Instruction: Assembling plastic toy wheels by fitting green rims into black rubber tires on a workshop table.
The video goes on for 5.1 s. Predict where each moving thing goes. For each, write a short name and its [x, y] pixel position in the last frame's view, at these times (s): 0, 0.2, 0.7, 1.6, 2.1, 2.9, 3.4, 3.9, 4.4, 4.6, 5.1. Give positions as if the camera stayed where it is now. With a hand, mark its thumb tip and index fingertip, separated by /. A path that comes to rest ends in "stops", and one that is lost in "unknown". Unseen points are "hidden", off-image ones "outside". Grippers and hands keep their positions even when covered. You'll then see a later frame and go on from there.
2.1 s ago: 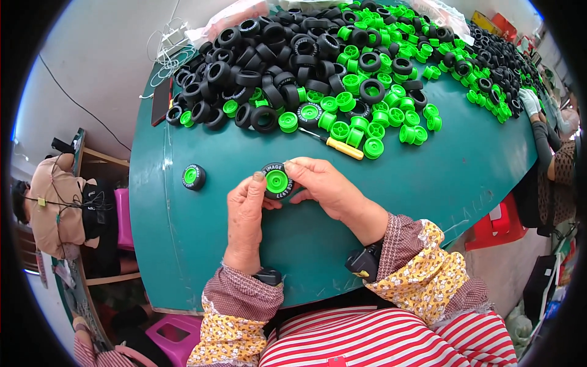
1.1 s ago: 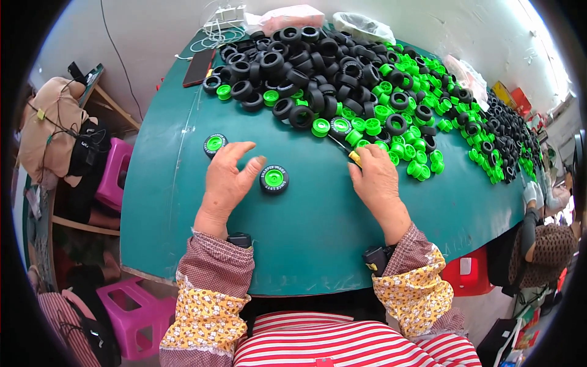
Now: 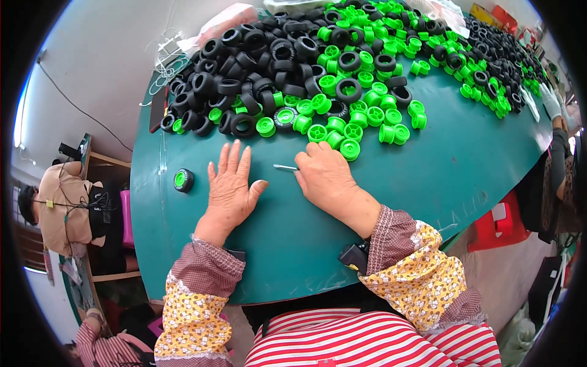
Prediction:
black toy wheel with green rim: [246, 188] [245, 188] [242, 187] [240, 177] [240, 177] [246, 180] [248, 180] [257, 188] [248, 193] [246, 187] [250, 191]
yellow-handled screwdriver: [294, 169] [295, 161] [277, 189] [285, 187] [260, 185] [261, 188] [262, 185] hidden hidden hidden hidden
left hand: [268, 182]/[247, 149] [266, 180]/[247, 149] [247, 203]/[231, 171] [228, 166]/[246, 154] [251, 180]/[251, 161] [258, 185]/[255, 163] [259, 185]/[257, 165] [256, 192]/[256, 173] [250, 197]/[251, 177] [252, 191]/[250, 173] [260, 192]/[256, 172]
right hand: [301, 173]/[305, 164] [295, 168]/[302, 164] [267, 169]/[261, 170] [280, 172]/[270, 161] [271, 187]/[258, 172] [271, 190]/[264, 173] [273, 191]/[267, 172] [289, 204]/[273, 183] [280, 208]/[266, 189] [278, 206]/[265, 182] [270, 195]/[267, 178]

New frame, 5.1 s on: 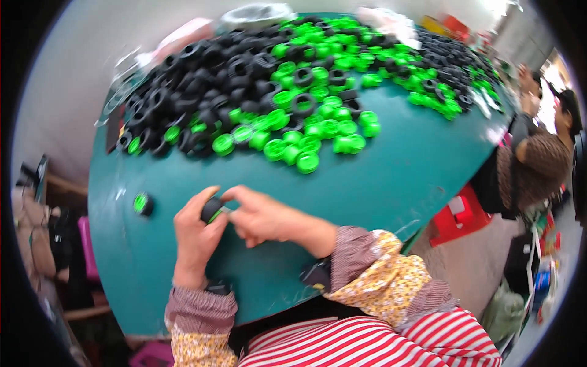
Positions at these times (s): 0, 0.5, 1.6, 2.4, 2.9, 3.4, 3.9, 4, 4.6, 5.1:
black toy wheel with green rim: [213, 210] [219, 204] [222, 203] [224, 205] [220, 203] [225, 206] [224, 203] [224, 204] [175, 191] [198, 197]
yellow-handled screwdriver: hidden [234, 201] [233, 205] [235, 205] [235, 201] [234, 210] [237, 201] [236, 203] [248, 183] [259, 166]
left hand: [222, 211]/[216, 191] [228, 206]/[220, 190] [231, 206]/[224, 187] [235, 207]/[223, 188] [230, 206]/[222, 186] [233, 210]/[228, 193] [231, 203]/[221, 186] [231, 205]/[223, 189] [179, 187]/[180, 182] [192, 185]/[198, 181]
right hand: [233, 213]/[228, 197] [240, 207]/[226, 183] [238, 208]/[225, 191] [241, 208]/[229, 191] [239, 205]/[229, 190] [239, 212]/[229, 192] [241, 205]/[233, 187] [241, 207]/[234, 187] [250, 193]/[237, 174] [211, 192]/[211, 185]

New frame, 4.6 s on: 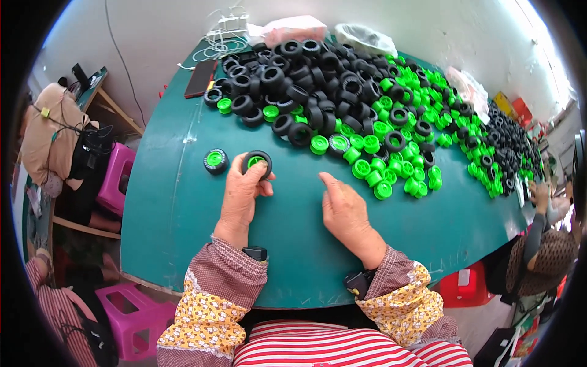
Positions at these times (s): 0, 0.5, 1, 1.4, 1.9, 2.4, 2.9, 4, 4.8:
black toy wheel with green rim: [257, 165] [277, 180] [296, 193] [299, 194] [295, 196] [278, 186] [281, 181] [291, 196] [292, 190]
yellow-handled screwdriver: [330, 186] [343, 176] stops
left hand: [264, 163]/[264, 159] [279, 166]/[282, 166] [291, 170]/[294, 178] [297, 174]/[296, 177] [291, 172]/[291, 180] [272, 166]/[277, 176] [267, 168]/[273, 171] [285, 168]/[289, 182] [280, 165]/[283, 180]
right hand: [325, 196]/[322, 175] [294, 180]/[292, 174] [303, 180]/[293, 190] [307, 177]/[296, 192] [302, 182]/[297, 189] [289, 178]/[281, 188] [289, 181]/[291, 174] [297, 185]/[292, 195] [290, 191]/[286, 199]

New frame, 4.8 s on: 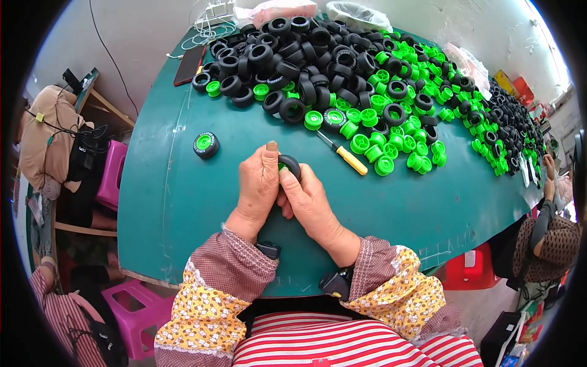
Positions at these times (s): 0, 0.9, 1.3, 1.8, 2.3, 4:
left hand: [272, 142]/[278, 159] [302, 169]/[303, 163] [290, 155]/[295, 149] [296, 157]/[294, 150] [301, 173]/[308, 168] [267, 143]/[295, 155]
right hand: [285, 170]/[282, 179] [302, 157]/[300, 153] [304, 154]/[299, 154] [307, 154]/[303, 153] [303, 157]/[287, 159] [300, 161]/[291, 150]

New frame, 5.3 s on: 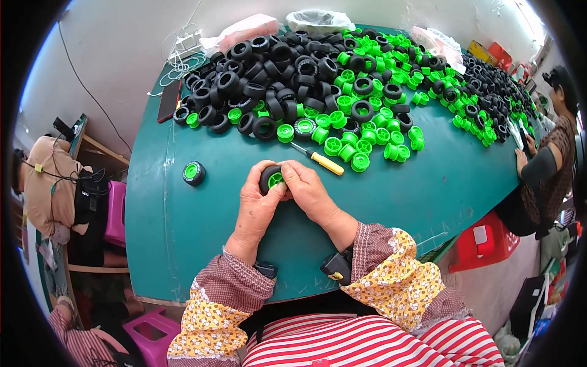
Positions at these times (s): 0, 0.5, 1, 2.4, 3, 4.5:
black toy wheel with green rim: [273, 181] [270, 182] [282, 178] [269, 201] [253, 209] [242, 196]
left hand: [284, 182]/[277, 164] [276, 182]/[274, 168] [260, 169]/[277, 168] [256, 183]/[272, 180] [246, 192]/[261, 192] [230, 192]/[248, 190]
right hand: [284, 165]/[273, 169] [274, 200]/[268, 162] [266, 194]/[280, 162] [265, 210]/[266, 182] [249, 219]/[253, 191] [242, 218]/[246, 198]

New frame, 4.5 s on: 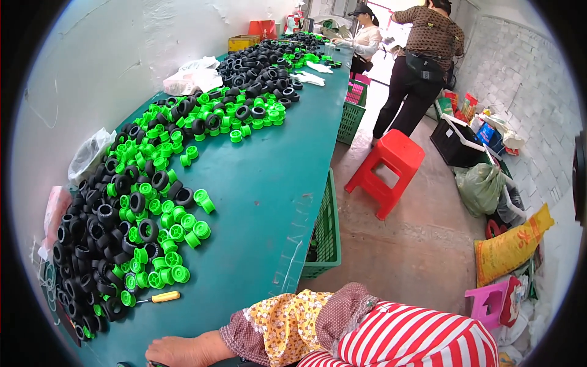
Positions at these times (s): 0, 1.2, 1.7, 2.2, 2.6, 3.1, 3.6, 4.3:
black toy wheel with green rim: [158, 364] outside [158, 353] [167, 350] [166, 358] [166, 359] [167, 363] [166, 359]
left hand: outside/[157, 355] outside/[162, 350] [166, 352]/[159, 341] [172, 345]/[166, 340] [141, 353]/[156, 343] [141, 352]/[154, 345] [142, 355]/[154, 351] [141, 352]/[152, 345]
right hand: outside/[159, 365] outside/[146, 355] [167, 361]/[151, 347] [147, 336]/[155, 348] outside/[149, 352] stops

